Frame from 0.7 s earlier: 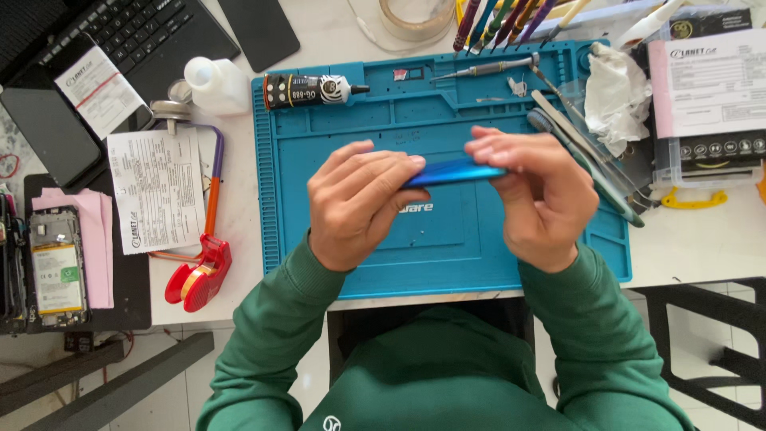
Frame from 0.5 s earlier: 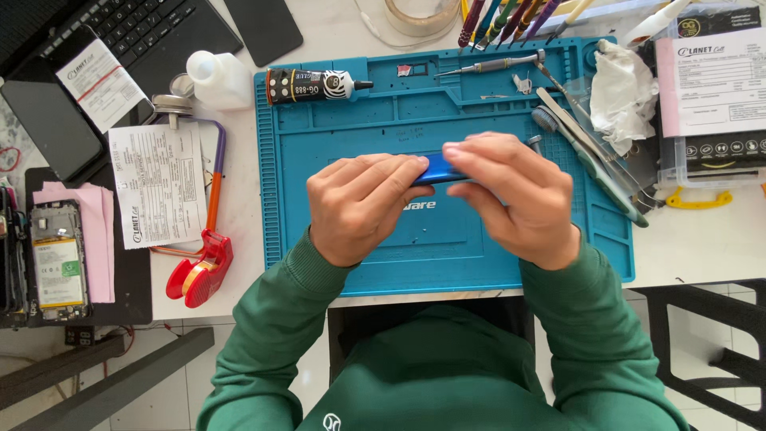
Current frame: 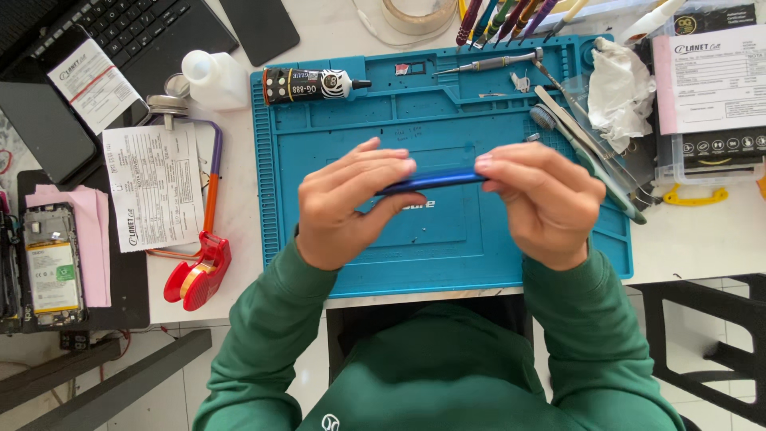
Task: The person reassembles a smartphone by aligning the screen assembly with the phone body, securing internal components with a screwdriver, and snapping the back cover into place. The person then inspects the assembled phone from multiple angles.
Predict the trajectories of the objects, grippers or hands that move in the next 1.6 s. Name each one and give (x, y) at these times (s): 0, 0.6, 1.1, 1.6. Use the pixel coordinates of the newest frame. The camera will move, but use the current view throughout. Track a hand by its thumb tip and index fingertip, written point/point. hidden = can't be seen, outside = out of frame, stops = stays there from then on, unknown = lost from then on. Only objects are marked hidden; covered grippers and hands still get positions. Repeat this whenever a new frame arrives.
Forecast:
left hand: (429, 192)/(418, 166) (430, 188)/(430, 181) (410, 187)/(410, 171) (424, 193)/(428, 183)
right hand: (483, 168)/(477, 168) (454, 172)/(444, 174) (461, 164)/(455, 165) (429, 181)/(423, 169)

